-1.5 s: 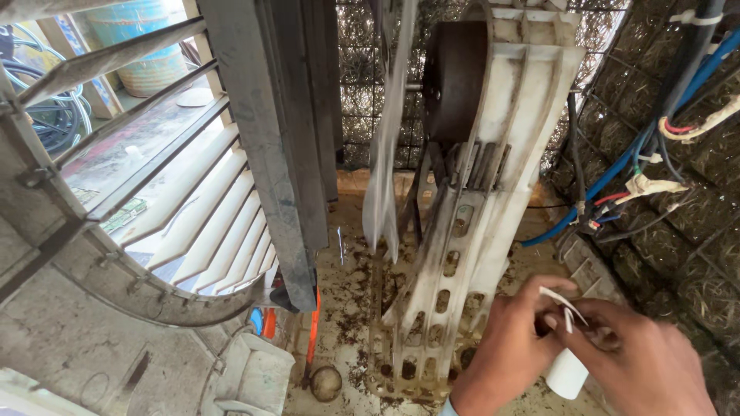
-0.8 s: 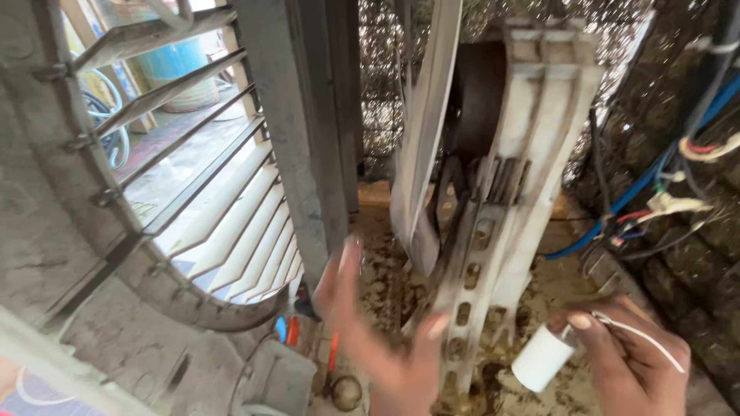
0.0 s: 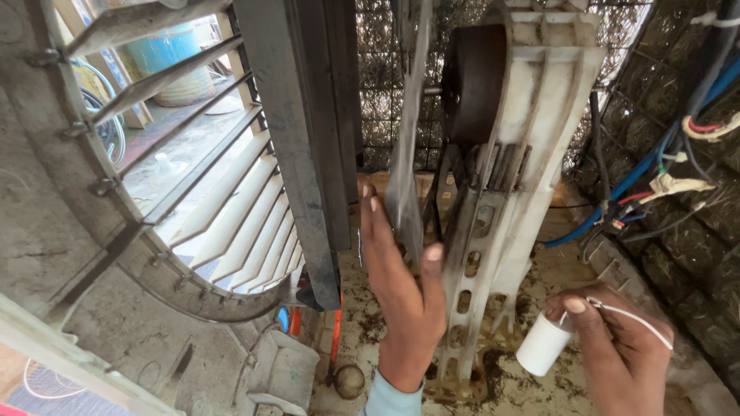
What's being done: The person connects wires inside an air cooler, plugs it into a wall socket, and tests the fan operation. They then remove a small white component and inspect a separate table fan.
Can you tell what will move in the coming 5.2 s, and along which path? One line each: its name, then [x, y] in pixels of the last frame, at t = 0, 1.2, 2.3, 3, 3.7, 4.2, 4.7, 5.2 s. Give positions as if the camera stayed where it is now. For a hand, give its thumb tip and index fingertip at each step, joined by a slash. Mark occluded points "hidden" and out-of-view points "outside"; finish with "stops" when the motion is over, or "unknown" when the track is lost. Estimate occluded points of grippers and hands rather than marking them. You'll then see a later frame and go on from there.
white cylindrical capacitor with wires: [543, 343] [537, 330] [551, 352] [586, 376] outside [233, 383] outside outside
left hand: [431, 246]/[374, 201] [434, 285]/[398, 251] [560, 330]/[577, 332] [591, 365]/[592, 364] outside [124, 353]/[116, 352] outside outside
right hand: [574, 298]/[562, 299] [572, 289]/[566, 288] [595, 313]/[595, 296] [596, 332]/[599, 318] [428, 383]/[427, 368] [262, 373]/[262, 347] outside/[5, 239] outside

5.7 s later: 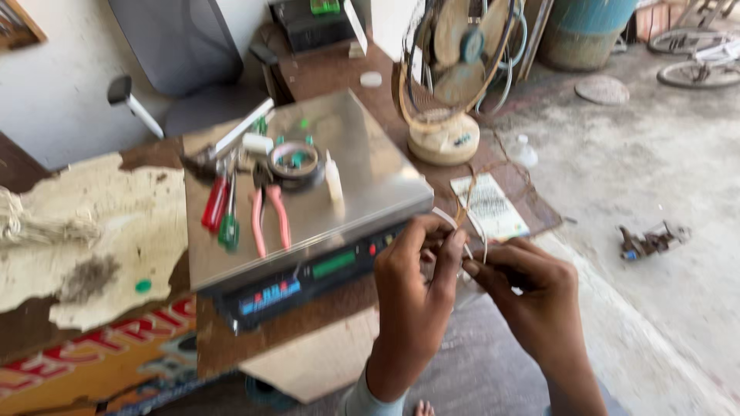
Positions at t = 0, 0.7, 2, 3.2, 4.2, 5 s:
white cylindrical capacitor with wires: [449, 266] [385, 199] [382, 186] [372, 185] [368, 185] [361, 186]
left hand: [458, 232]/[455, 238] [406, 231]/[396, 205] [408, 218]/[404, 200] [390, 216]/[384, 201] [394, 220]/[382, 192] [391, 254]/[384, 227]
right hand: [476, 268]/[482, 263] [400, 200]/[406, 197] [439, 207]/[440, 208] [404, 218]/[406, 204] [400, 229]/[403, 195] [390, 236]/[409, 193]

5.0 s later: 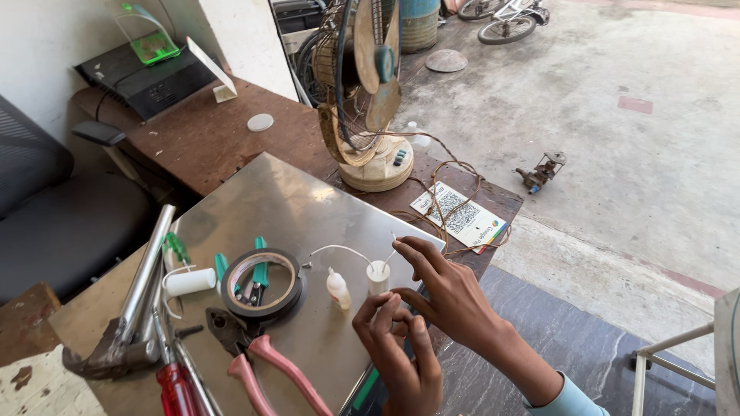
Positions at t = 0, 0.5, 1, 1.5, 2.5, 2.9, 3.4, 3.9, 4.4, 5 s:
round wire fan grille: hidden hidden hidden [395, 302] [533, 324] [584, 187] [509, 137] [511, 86] [459, 87] [450, 99]
left hand: [415, 321]/[393, 296] [490, 350]/[484, 327] [512, 337]/[516, 332] [472, 354]/[455, 336] [503, 320]/[501, 331] [526, 239]/[535, 251] [576, 185]/[556, 207] [557, 151]/[536, 171] [485, 147]/[473, 172] [388, 148]/[389, 158]
right hand: [397, 297]/[397, 243] [471, 315]/[464, 283] [536, 303]/[540, 290] [563, 366]/[565, 359] [562, 378]/[570, 361] [614, 297]/[642, 277] [530, 167]/[501, 177] [507, 106]/[477, 120] [458, 88]/[427, 100] [464, 91]/[442, 95]

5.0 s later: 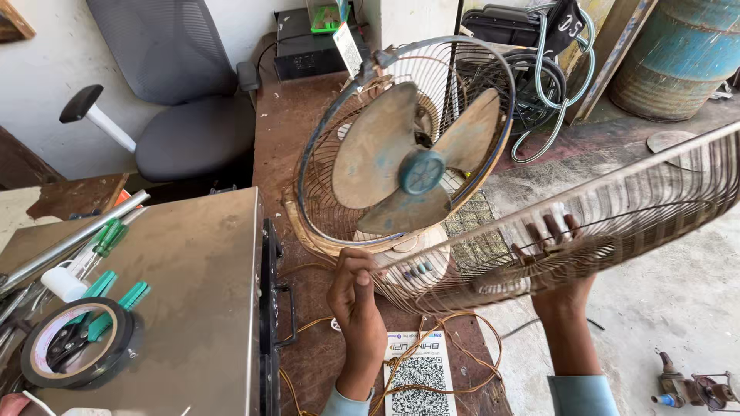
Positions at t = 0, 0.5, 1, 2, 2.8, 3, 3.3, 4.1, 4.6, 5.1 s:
round wire fan grille: [561, 237] [533, 222] [491, 213] [459, 211] [450, 208] [450, 212] [456, 213] [635, 352] outside outside
beige table fan: [405, 173] [405, 173] [405, 173] [405, 173] [405, 173] [405, 173] [419, 176] [440, 186] [645, 315] outside
left hand: [366, 270]/[378, 275] [362, 263]/[375, 254] [345, 260]/[348, 239] [385, 136]/[341, 87] [388, 155]/[375, 151] [364, 142]/[337, 103] [350, 138]/[328, 107] [411, 136]/[367, 122] [690, 200]/[604, 135] outside
right hand: [592, 239]/[567, 219] [606, 214]/[577, 198] [572, 221]/[548, 210] [542, 201]/[535, 201] [434, 257]/[492, 218] [435, 258]/[490, 221] [449, 258]/[492, 234] [659, 378]/[628, 357] outside outside

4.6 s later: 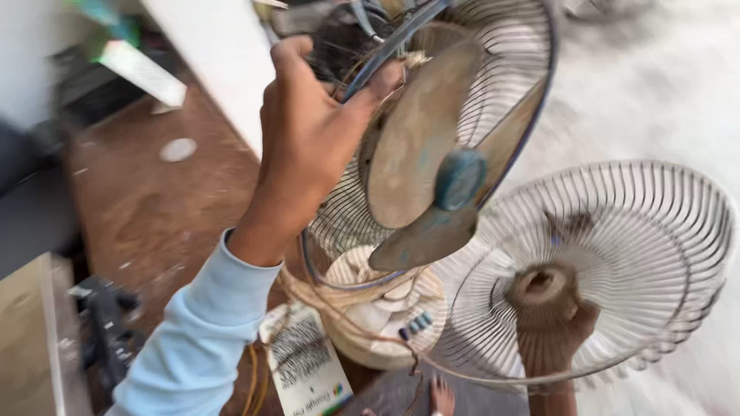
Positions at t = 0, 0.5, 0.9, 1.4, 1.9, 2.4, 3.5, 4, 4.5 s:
round wire fan grille: [561, 275] outside outside outside outside outside outside outside outside
beige table fan: [422, 196] outside outside [443, 412] outside outside outside outside outside
left hand: [377, 91]/[305, 64] outside/[699, 348] outside/[521, 371] [418, 360]/[408, 356] [394, 365]/[383, 376] [382, 372]/[385, 380] [388, 388]/[389, 386] [391, 367]/[396, 374] [387, 370]/[390, 377]
right hand: [578, 285]/[579, 286] outside outside outside outside outside/[466, 405] outside/[457, 404] outside/[465, 401] outside/[457, 401]

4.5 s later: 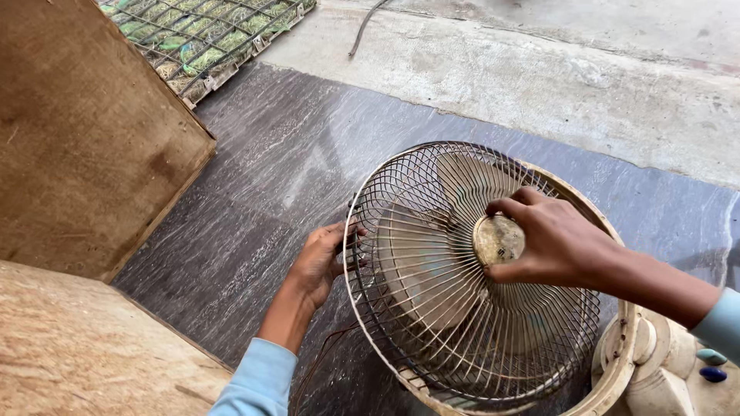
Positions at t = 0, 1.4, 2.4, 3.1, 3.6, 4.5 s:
round wire fan grille: [476, 268] [483, 264] [477, 264] [478, 266] [489, 249] [494, 236]
beige table fan: [491, 289] [496, 295] [497, 293] [495, 291] [507, 280] [517, 266]
left hand: [352, 222]/[362, 234] [354, 227]/[362, 231] [348, 230]/[358, 231] [350, 228]/[354, 230] [370, 242]/[366, 221] [395, 242]/[391, 233]
right hand: [492, 275]/[491, 204] [561, 255]/[590, 228] [579, 261]/[587, 241] [423, 310]/[404, 230] [456, 272]/[432, 202] [477, 312]/[468, 215]

